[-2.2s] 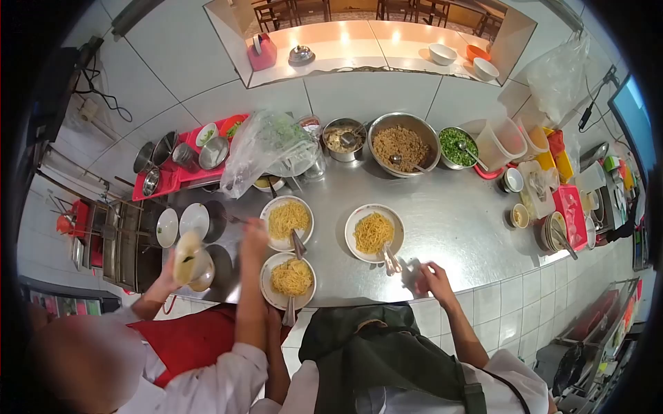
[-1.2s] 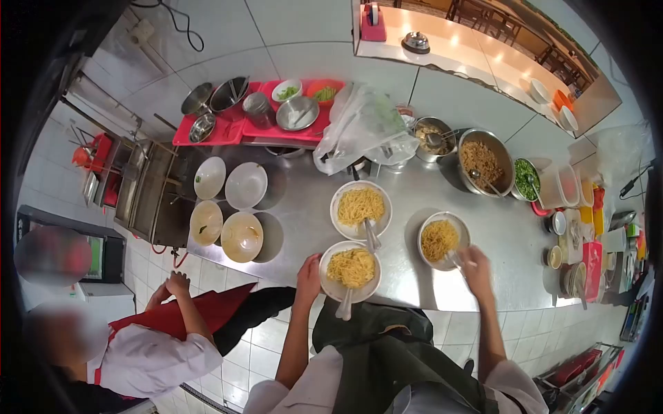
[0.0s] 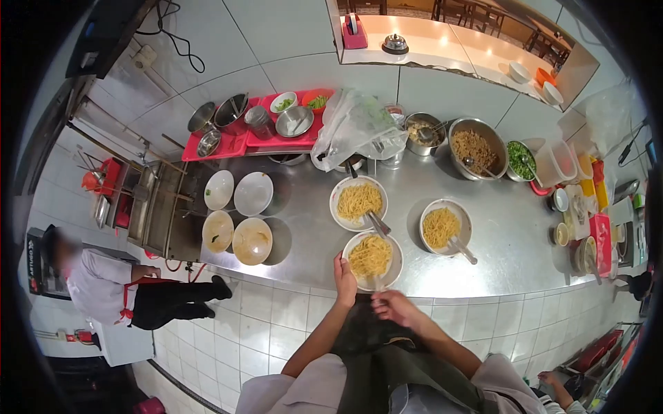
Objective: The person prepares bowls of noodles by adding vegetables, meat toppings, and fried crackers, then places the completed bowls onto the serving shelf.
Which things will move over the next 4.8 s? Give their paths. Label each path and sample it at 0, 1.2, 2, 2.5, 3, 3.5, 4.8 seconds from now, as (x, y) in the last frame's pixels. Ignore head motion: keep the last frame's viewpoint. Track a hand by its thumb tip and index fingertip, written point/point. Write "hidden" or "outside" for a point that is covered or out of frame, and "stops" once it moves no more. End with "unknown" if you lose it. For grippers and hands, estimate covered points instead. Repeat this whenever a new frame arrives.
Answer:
clear plastic bag of leafy greens: (354, 130) (354, 130) (355, 118) (357, 107) (359, 109) (343, 97) (349, 107)
metal tongs: hidden hidden (366, 124) (364, 104) (373, 112) (355, 98) (367, 177)
white bowl of noodles: (372, 260) (379, 267) (374, 245) stops
left hand: (341, 259)/(346, 252) (360, 266)/(374, 254) (338, 89)/(332, 86) (320, 64)/(336, 58) (320, 85)/(336, 70) (302, 61)/(315, 44) (308, 77)/(312, 53)
right hand: (378, 291)/(373, 298) (379, 296)/(368, 297) (370, 137)/(368, 131) (372, 117)/(378, 109) (385, 120)/(394, 123) (370, 107)/(373, 111) (388, 189)/(388, 177)

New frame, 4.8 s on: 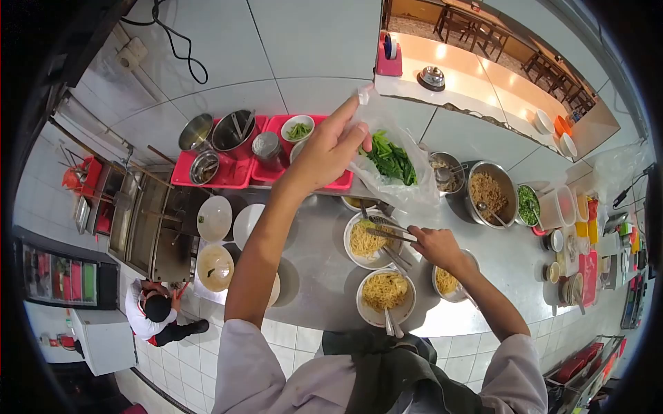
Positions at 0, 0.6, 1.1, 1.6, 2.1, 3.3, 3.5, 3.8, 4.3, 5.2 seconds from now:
clear plastic bag of leafy greens: (392, 160) (383, 169) (383, 169) (383, 169) (420, 149) (308, 367) (295, 354) (280, 344) (283, 329) (277, 318)
metal tongs: (392, 230) (395, 232) (403, 269) (462, 267) (514, 111) (370, 357) (358, 347) (302, 329) (300, 311) (351, 310)
white bowl of noodles: (372, 240) (372, 240) (350, 250) (342, 280) stops
metal spoon and fork pair: (396, 258) (396, 258) (365, 276) (346, 310) stops
left hand: (366, 130)/(370, 94) (337, 196)/(321, 171) (325, 260)/(320, 242) (326, 268)/(303, 236) (402, 45)/(414, 61) (270, 362)/(287, 351) (257, 351)/(268, 337) (255, 331)/(269, 316) (260, 322)/(278, 309) (221, 319)/(228, 306)
right hand: (413, 244)/(414, 231) (401, 253)/(402, 240) (413, 293)/(418, 284) (452, 273)/(456, 264) (489, 135)/(493, 140) (365, 389)/(372, 378) (377, 366)/(376, 353) (333, 350)/(325, 333) (312, 323)/(315, 322) (380, 329)/(377, 318)

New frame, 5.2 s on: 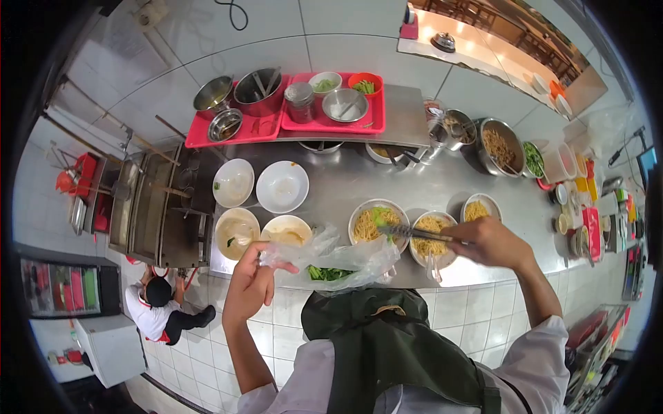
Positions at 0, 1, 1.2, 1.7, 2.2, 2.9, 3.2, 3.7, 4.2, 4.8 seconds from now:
clear plastic bag of leafy greens: (331, 261) (337, 269) (340, 260) (347, 252) (338, 262) (330, 264) (330, 266) (340, 273) (349, 263) (343, 268)
metal tongs: (416, 233) (357, 273) (368, 284) (361, 280) (355, 276) (404, 202) (405, 205) (398, 253) hidden hidden
left hand: (269, 267)/(278, 248) (318, 271)/(332, 236) (308, 264)/(322, 226) (322, 260)/(342, 222) (304, 249)/(314, 212) (284, 289)/(290, 262) (277, 287)/(282, 260) (319, 276)/(327, 232) (336, 282)/(342, 232) (325, 287)/(331, 238)
right hand: (449, 247)/(443, 238) (374, 283)/(383, 275) (398, 301)/(408, 289) (343, 271)/(344, 270) (385, 282)/(388, 275) (430, 203)/(429, 194) (431, 213)/(427, 202) (429, 262)/(425, 247) (370, 284)/(369, 283) (348, 270)/(346, 267)

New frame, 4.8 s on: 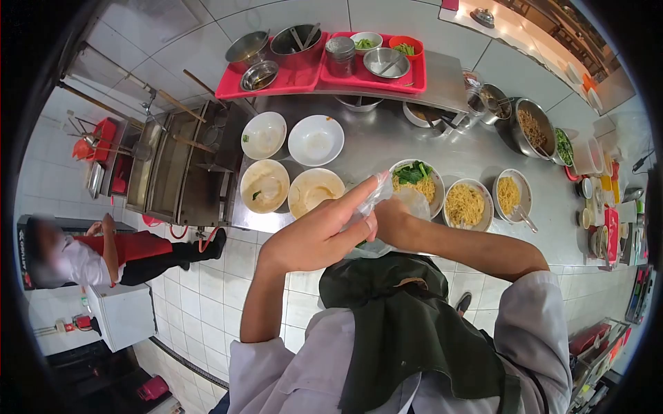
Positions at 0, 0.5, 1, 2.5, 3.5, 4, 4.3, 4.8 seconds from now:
clear plastic bag of leafy greens: (383, 217) (397, 219) (404, 203) (366, 211) (361, 211) (357, 208) (368, 202) (412, 192)
metal tongs: hidden (414, 220) (494, 205) (503, 198) (437, 193) (495, 198) (506, 209) (454, 210)
left hand: (371, 227)/(380, 176) (378, 222)/(383, 171) (365, 184)/(363, 142) (282, 202)/(291, 180) (265, 208)/(277, 205) (267, 204)/(278, 196) (294, 188)/(304, 173) (391, 186)/(387, 143)
right hand: (382, 227)/(379, 224) (446, 226)/(445, 219) (532, 220)/(522, 204) (516, 214)/(515, 206) (451, 207)/(449, 197) (506, 218)/(505, 216) (512, 229)/(512, 224) (486, 225)/(478, 209)

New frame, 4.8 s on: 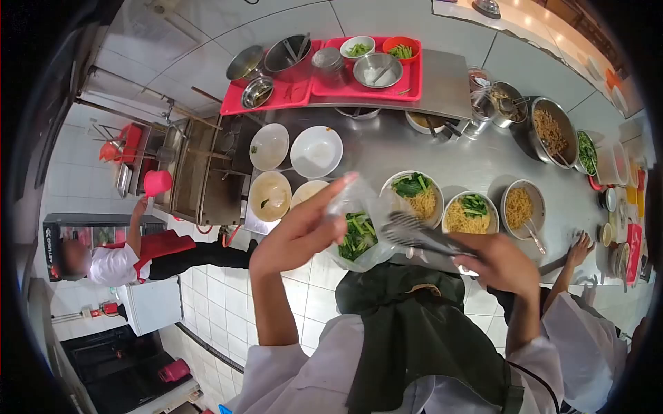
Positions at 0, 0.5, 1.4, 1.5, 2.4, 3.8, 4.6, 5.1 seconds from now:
clear plastic bag of leafy greens: (363, 228) (330, 221) (309, 239) (319, 239) (385, 224) (322, 230) (384, 220) (364, 213)
metal tongs: (427, 238) (359, 221) (369, 227) (370, 232) (538, 208) (369, 239) (536, 218) (462, 222)
left hand: (337, 223)/(343, 176) (322, 234)/(326, 181) (315, 215)/(315, 164) (319, 210)/(318, 161) (340, 194)/(335, 152) (309, 242)/(319, 191) (337, 201)/(335, 157) (349, 207)/(342, 161)
right hand: (460, 258)/(455, 239) (375, 229)/(377, 228) (381, 235)/(387, 231) (388, 243)/(392, 234) (551, 231)/(552, 223) (376, 250)/(377, 247) (538, 238)/(533, 247) (541, 228)/(539, 224)

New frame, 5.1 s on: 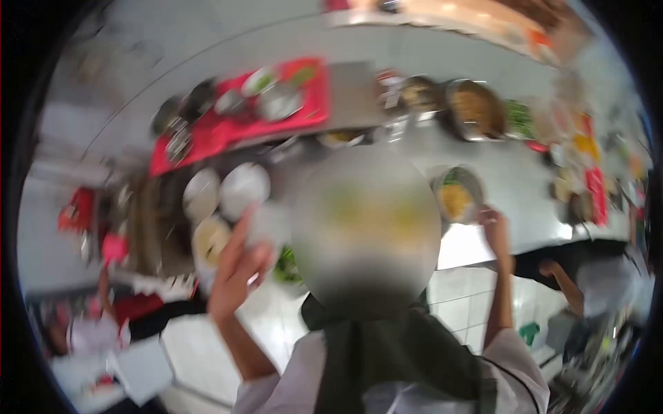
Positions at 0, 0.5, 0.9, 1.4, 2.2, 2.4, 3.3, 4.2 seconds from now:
clear plastic bag of leafy greens: (280, 254) (305, 257) (298, 259) (290, 253) (303, 250) (298, 259) (335, 68) (345, 59)
metal tongs: (392, 230) (303, 257) (316, 260) (481, 205) (323, 267) (315, 264) (332, 93) (342, 23)
left hand: (264, 253)/(250, 209) (263, 282)/(258, 232) (239, 275)/(237, 228) (246, 252)/(241, 208) (277, 264)/(268, 215) (260, 283)/(251, 233) (273, 52)/outside (314, 63)/(296, 61)
right hand: (479, 211)/(477, 207) (323, 263)/(326, 259) (347, 270)/(347, 264) (490, 226)/(485, 227) (353, 273)/(349, 253) (328, 261)/(333, 243) (318, 17)/(327, 35) (394, 48)/(387, 41)

